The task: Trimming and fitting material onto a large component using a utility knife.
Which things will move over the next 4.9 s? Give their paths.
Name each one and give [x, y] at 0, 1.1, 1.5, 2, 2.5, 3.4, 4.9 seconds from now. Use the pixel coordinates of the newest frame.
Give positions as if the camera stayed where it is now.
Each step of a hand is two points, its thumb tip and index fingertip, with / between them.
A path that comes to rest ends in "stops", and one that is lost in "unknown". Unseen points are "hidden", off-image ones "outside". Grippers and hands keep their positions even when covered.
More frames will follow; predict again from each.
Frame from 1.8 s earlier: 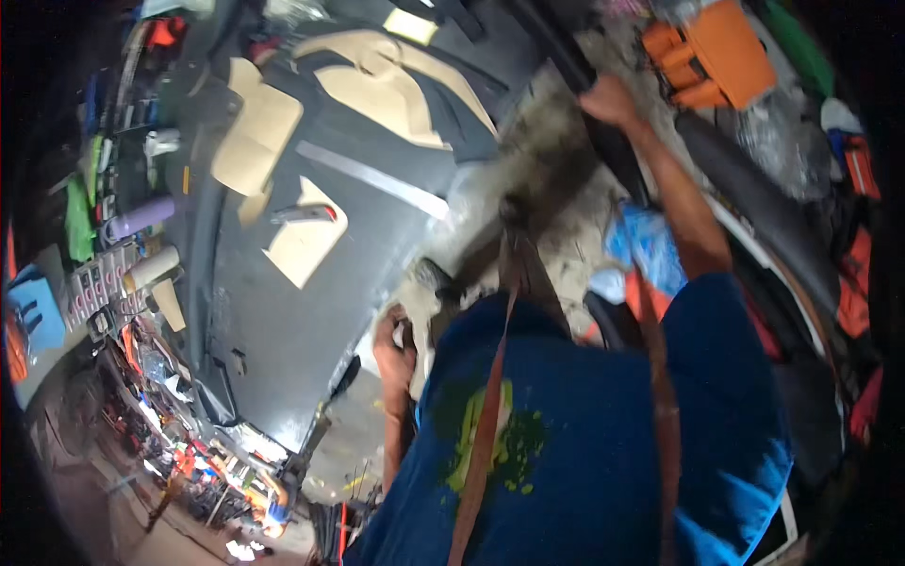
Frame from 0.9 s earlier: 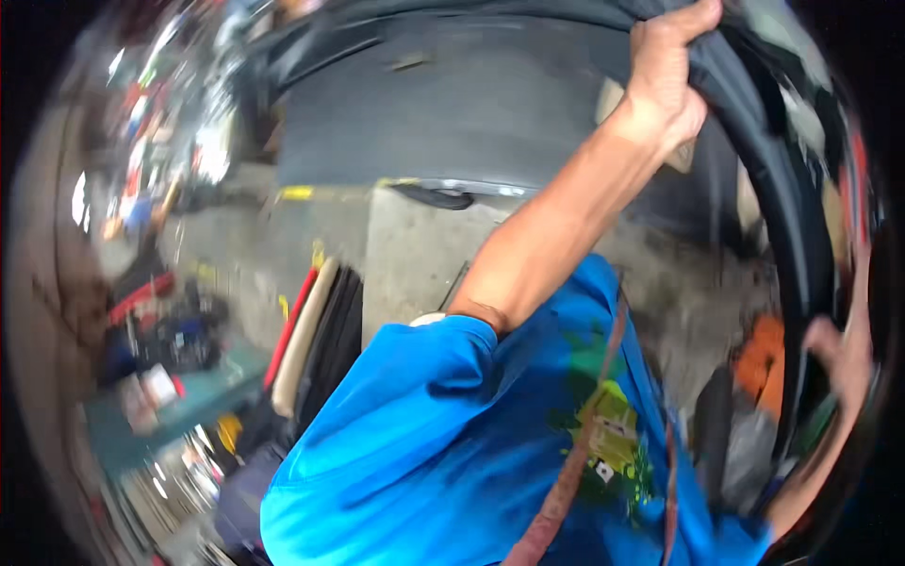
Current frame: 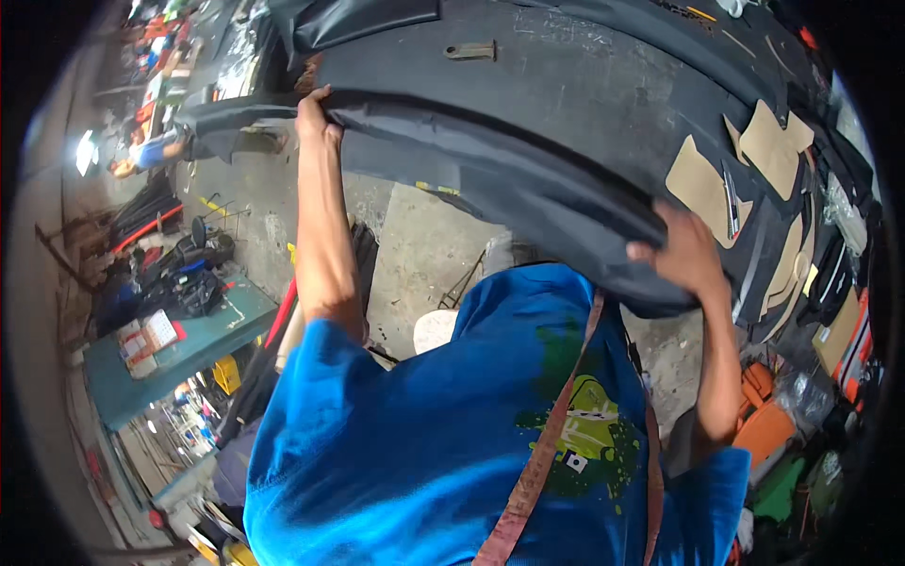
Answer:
large dark fabric sheet: [474, 163] [532, 111] [507, 148] [507, 148] [502, 151] [496, 142] [500, 107]
left hand: [324, 86]/[329, 86] [490, 41]/[493, 24] [439, 64]/[442, 40] [430, 67]/[443, 48] [424, 71]/[442, 48] [426, 32]/[446, 10] [644, 187]/[641, 167]
right hand: [640, 253]/[660, 209] [606, 114]/[630, 107] [631, 192]/[648, 203] [598, 218]/[607, 222] [626, 188]/[632, 198] [631, 219]/[638, 222] [724, 212]/[737, 209]

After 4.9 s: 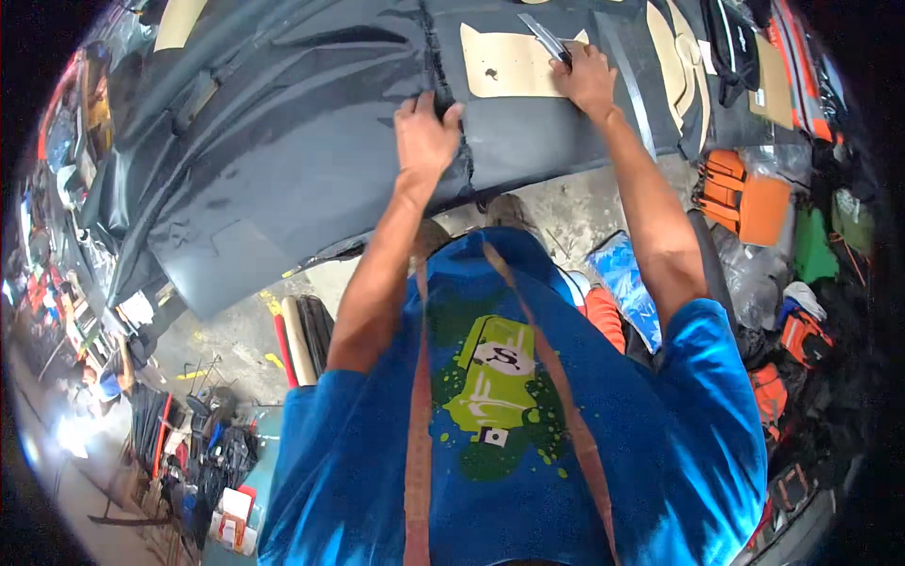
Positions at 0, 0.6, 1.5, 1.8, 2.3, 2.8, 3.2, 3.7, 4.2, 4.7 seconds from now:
large dark fabric sheet: [304, 141] [255, 216] stops
beige template with two pointed corners: [519, 64] [539, 65] [520, 72] [416, 132] [371, 185] [373, 185] [380, 186] stops
utility knife: [549, 41] [586, 57] [586, 53] [561, 67] [453, 140] [471, 142] [493, 98] [549, 37] [328, 152] [314, 156]
left hand: [457, 116]/[441, 99] [494, 80]/[464, 72] [457, 84]/[459, 81] [346, 146]/[339, 143] [321, 214]/[315, 211] [328, 210]/[320, 207] [334, 213]/[325, 210] [333, 216]/[327, 210] [371, 192]/[342, 183] [376, 194]/[344, 190]
right hand: [563, 63]/[575, 49] [573, 69]/[598, 69] [570, 66]/[596, 61] [545, 74]/[576, 60] [455, 149]/[476, 138] [464, 157]/[473, 149] [486, 110]/[516, 86] [534, 58]/[570, 46] [353, 142]/[352, 131] [336, 149]/[335, 142]

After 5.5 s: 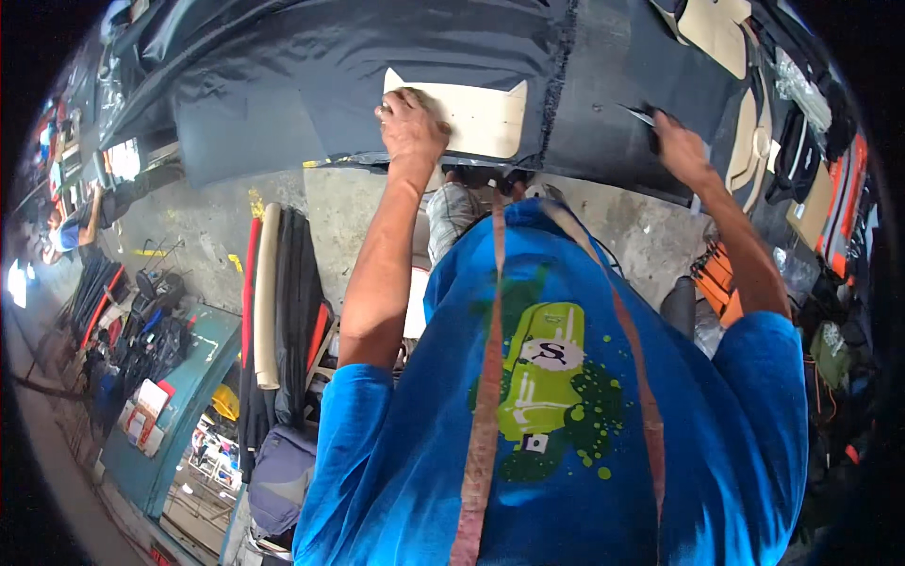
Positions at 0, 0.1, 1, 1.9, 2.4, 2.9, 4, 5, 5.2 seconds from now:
large dark fabric sheet: [318, 78] [318, 78] [318, 78] [318, 78] [318, 78] [281, 31] outside outside outside
beige template with two pointed corners: [460, 117] [460, 117] [460, 117] [460, 117] [460, 117] [460, 117] [527, 115] [563, 125] [558, 124]
utility knife: [643, 117] [664, 131] [392, 106] [392, 74] [395, 140] [500, 153] [620, 133] [648, 150] [642, 147]
small dark fabric piece with frayed edge: hidden hidden hidden hidden hidden hidden [533, 109] [574, 117] [562, 114]
left hand: [441, 122]/[409, 96] [434, 121]/[408, 98] [363, 32]/[373, 7] [372, 66]/[419, 56] [386, 76]/[432, 66] [368, 62]/[387, 31] outside [694, 13]/outside [653, 5]/outside
right hand: [663, 132]/[660, 122] [672, 147]/[674, 139] [384, 123]/[395, 124] [388, 100]/[397, 102] [382, 169]/[388, 167] [470, 149]/[500, 153] [598, 132]/[607, 149] [628, 160]/[639, 166] [623, 156]/[635, 160]

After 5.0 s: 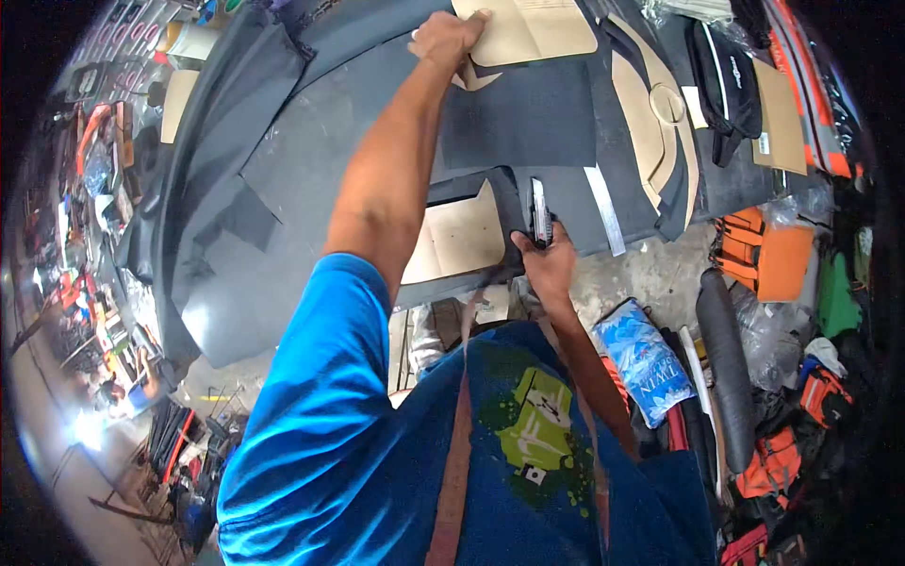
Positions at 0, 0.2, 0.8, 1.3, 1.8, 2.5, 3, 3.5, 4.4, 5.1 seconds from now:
beige template with two pointed corners: [445, 239] [440, 243] [401, 240] [411, 237] [364, 258] [404, 261] [350, 301] [378, 298] [287, 288] [268, 298]
utility knife: [539, 212] [532, 214] [471, 215] [602, 114] [607, 106] [589, 169] [537, 166] [373, 219] [504, 185] [523, 172]
small dark fabric piece with frayed edge: [460, 219] [446, 225] [409, 222] [423, 215] stops
gray rectangular sheet: [518, 116] [518, 116] [518, 116] [518, 116] [530, 121] [504, 194] [460, 197] [293, 317] [373, 268] [382, 259]
left hand: [491, 24]/[447, 38] [445, 59]/[400, 61] [377, 242]/[328, 232] [377, 243]/[351, 245] [335, 265]/[318, 262] [368, 252]/[354, 245] [318, 296]/[306, 289] [346, 280]/[339, 264] [259, 280]/[240, 269] [350, 246]/[342, 224]
right hand: [519, 239]/[539, 235] [512, 239]/[530, 232] [466, 239]/[482, 233] [581, 124]/[604, 134] [598, 130]/[610, 137] [585, 192]/[595, 181] [535, 183]/[544, 182] [427, 194]/[442, 177] [510, 189]/[534, 190] [453, 219]/[470, 203]

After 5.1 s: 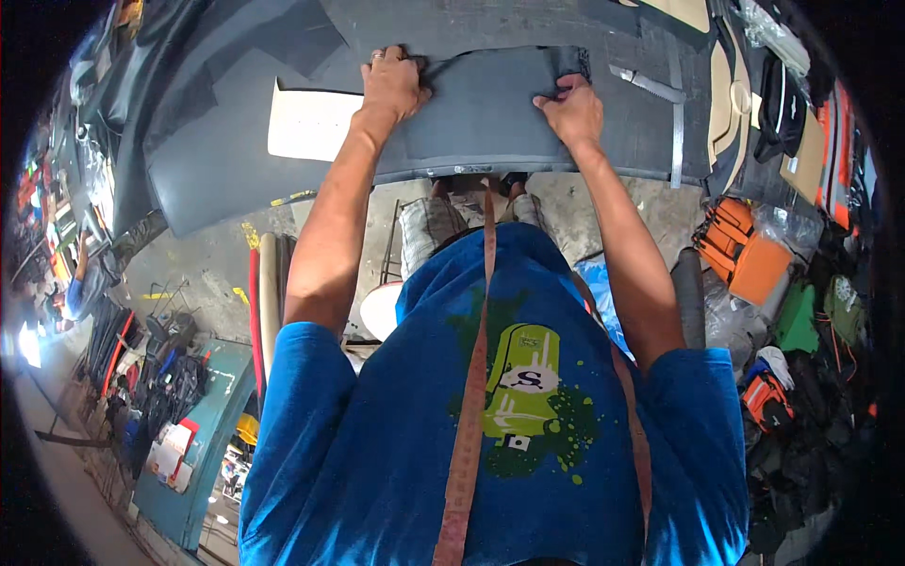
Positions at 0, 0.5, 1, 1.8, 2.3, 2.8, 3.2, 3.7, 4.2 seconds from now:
gray rectangular sheet: [484, 102] [474, 72] [473, 73] [474, 76] [483, 70] [473, 64] [474, 65] [475, 65] [469, 58]
left hand: [415, 90]/[413, 66] [402, 40]/[406, 4] [470, 137]/[466, 105] [477, 149]/[472, 112] [477, 147]/[471, 109] [473, 147]/[462, 109] [470, 147]/[462, 109] [473, 147]/[462, 105] [502, 138]/[472, 101]
right hand: [542, 100]/[561, 92] [539, 71]/[559, 60] [548, 74]/[563, 63] [553, 61]/[571, 55] [564, 65]/[574, 61] [550, 68]/[564, 64] [548, 70]/[564, 65] [553, 84]/[568, 84] [545, 67]/[554, 51]

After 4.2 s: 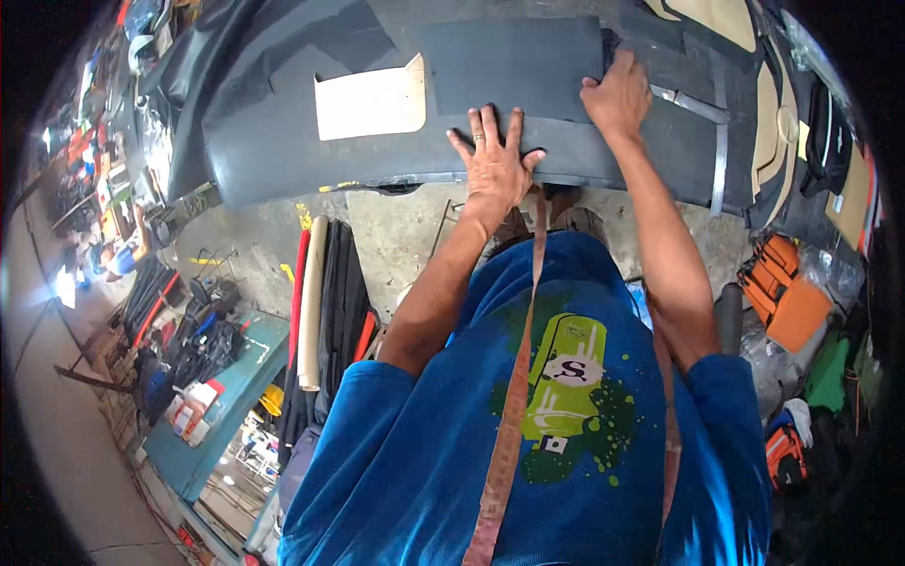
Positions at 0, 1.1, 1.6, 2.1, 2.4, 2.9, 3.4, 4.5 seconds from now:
beige template with two pointed corners: [371, 102] [375, 107] [504, 72] [523, 72] [522, 72] [506, 72] [522, 81] [524, 77]
left hand: [543, 150]/[516, 110] [374, 101]/[369, 75] [495, 45]/[515, 33] [534, 48]/[546, 37] [529, 51]/[547, 44] [523, 37]/[532, 30] [519, 45]/[532, 39] [474, 83]/[497, 59]
right hand: [589, 81]/[600, 66] [527, 99]/[524, 72] [554, 117]/[548, 90] [573, 127]/[571, 108] [584, 111]/[576, 86] [571, 84]/[570, 64] [581, 97]/[584, 77] [619, 118]/[627, 106]

